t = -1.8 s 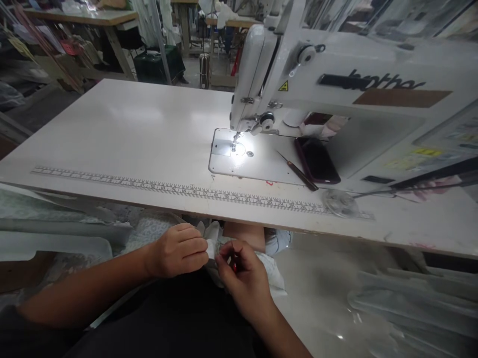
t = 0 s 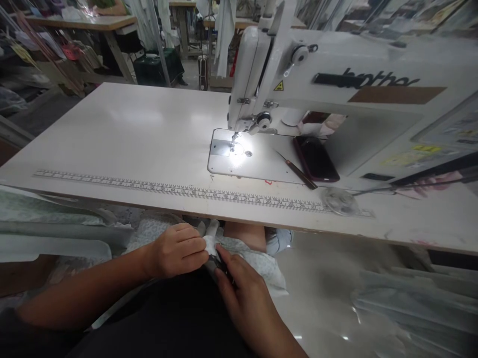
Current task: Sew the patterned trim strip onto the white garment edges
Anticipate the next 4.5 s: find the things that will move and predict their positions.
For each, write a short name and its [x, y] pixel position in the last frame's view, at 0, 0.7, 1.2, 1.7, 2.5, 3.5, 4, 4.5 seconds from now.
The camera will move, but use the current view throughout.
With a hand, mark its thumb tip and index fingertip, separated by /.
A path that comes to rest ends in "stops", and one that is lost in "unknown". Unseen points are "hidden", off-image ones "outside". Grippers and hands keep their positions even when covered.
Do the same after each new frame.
white garment with patterned trim: [212, 251] [212, 250] [214, 251] [216, 260] [213, 260] [211, 259] [218, 261] [220, 266]
red thread snips with black blades: [223, 268] [227, 266] [228, 255] [248, 261] [236, 257] [242, 255] [245, 252] [238, 246]
left hand: [206, 251]/[203, 257] [206, 252]/[203, 257] [208, 252]/[204, 257] [213, 252]/[216, 253] [206, 244]/[210, 245] [197, 233]/[195, 242] [211, 248]/[209, 251] [210, 251]/[212, 255]
right hand: [220, 271]/[213, 245] [219, 269]/[218, 244] [225, 255]/[228, 262] [233, 258]/[233, 264] [225, 251]/[225, 258] [227, 247]/[227, 256] [234, 247]/[226, 245] [221, 243]/[222, 233]

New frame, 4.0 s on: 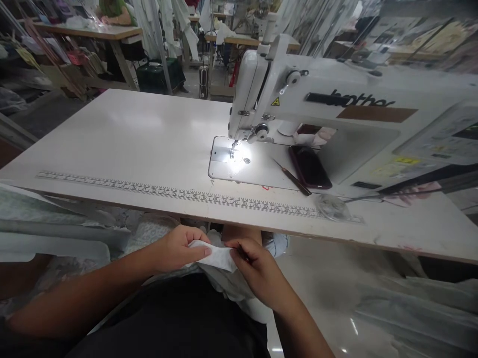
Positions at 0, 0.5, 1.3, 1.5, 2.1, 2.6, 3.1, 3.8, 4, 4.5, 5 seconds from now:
red thread snips with black blades: [243, 255] [237, 248] hidden hidden [238, 253] [237, 258] [231, 258] [231, 260] [230, 260] [238, 254] [245, 248]
right hand: [233, 249]/[225, 247] [221, 245]/[222, 236] [226, 241]/[229, 252] [236, 238]/[234, 245] [224, 250]/[219, 237] [220, 250]/[222, 260] [217, 256]/[223, 241] [236, 248]/[233, 250] [224, 255]/[218, 250] [236, 254]/[233, 256] [243, 254]/[239, 235]

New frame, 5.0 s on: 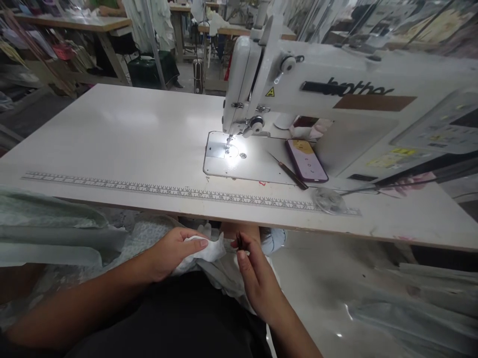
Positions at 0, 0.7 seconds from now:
red thread snips with black blades: [241, 245] [220, 249]
right hand: [240, 251]/[236, 231] [221, 253]/[217, 243]

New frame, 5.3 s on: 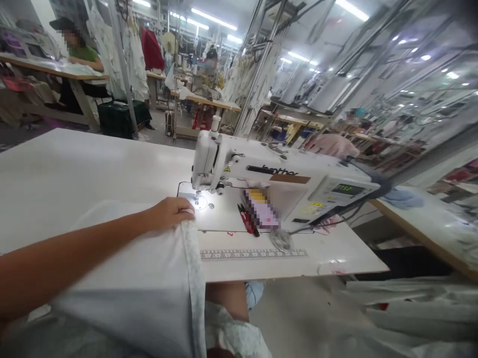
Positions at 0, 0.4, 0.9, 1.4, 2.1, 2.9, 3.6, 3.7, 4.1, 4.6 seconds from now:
white garment with patterned trim: [153, 278] [143, 264] [142, 261] [145, 263] [145, 262] [145, 256] stops
left hand: [194, 216]/[191, 217] [191, 213]/[190, 214] [186, 205]/[186, 206] [193, 202]/[190, 198] [192, 205]/[196, 202] [192, 205]/[193, 202] stops
right hand: [175, 323]/[174, 321] [191, 236]/[197, 221] [190, 235]/[195, 222] [195, 230]/[193, 227] [193, 237]/[194, 220] [192, 232]/[194, 216] stops

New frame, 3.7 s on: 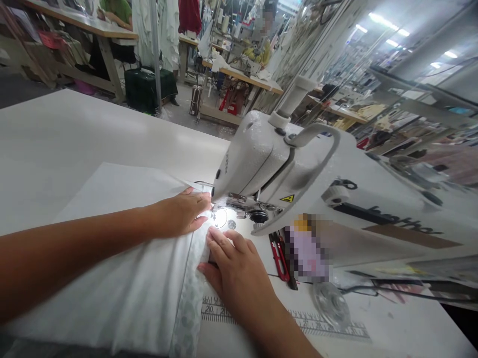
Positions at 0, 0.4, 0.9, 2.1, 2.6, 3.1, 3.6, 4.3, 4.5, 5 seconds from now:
white garment with patterned trim: [131, 280] [132, 279] [133, 279] [134, 278] [128, 282] [126, 284] [112, 292] [43, 353] stops
left hand: [203, 218]/[206, 213] [204, 217]/[206, 213] [204, 218]/[205, 215] [205, 216]/[207, 212] [205, 217]/[207, 211] [204, 217]/[209, 210] [200, 213]/[207, 207] [189, 230]/[182, 234] [183, 257]/[171, 262] [182, 250]/[167, 256]
right hand: [198, 263]/[205, 236] [199, 262]/[205, 236] [198, 262]/[205, 236] [199, 261]/[204, 235] [200, 260]/[205, 236] [200, 260]/[204, 236] [201, 258]/[205, 236] [222, 245]/[219, 230] [215, 234]/[213, 214] [205, 213]/[213, 218]

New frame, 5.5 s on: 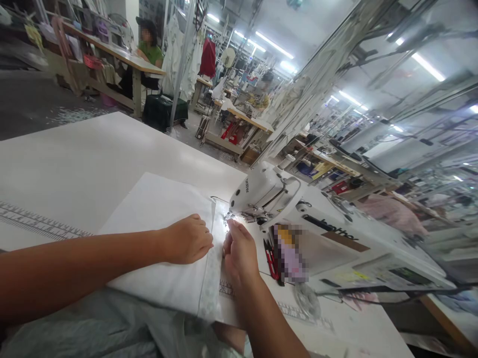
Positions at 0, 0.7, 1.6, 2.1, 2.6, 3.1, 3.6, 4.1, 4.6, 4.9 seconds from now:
red thread snips with black blades: [271, 260] [271, 260] [271, 260] [271, 260] [271, 260] [272, 256] [260, 259] [253, 287] [249, 280] [264, 250]
left hand: [211, 245]/[198, 248] [210, 247]/[197, 251] [229, 240]/[232, 246] [224, 244]/[223, 252] [234, 259]/[230, 264] [225, 268]/[220, 275] [227, 264]/[223, 272] [230, 265]/[228, 271] [230, 265]/[226, 270] [220, 226]/[211, 232]

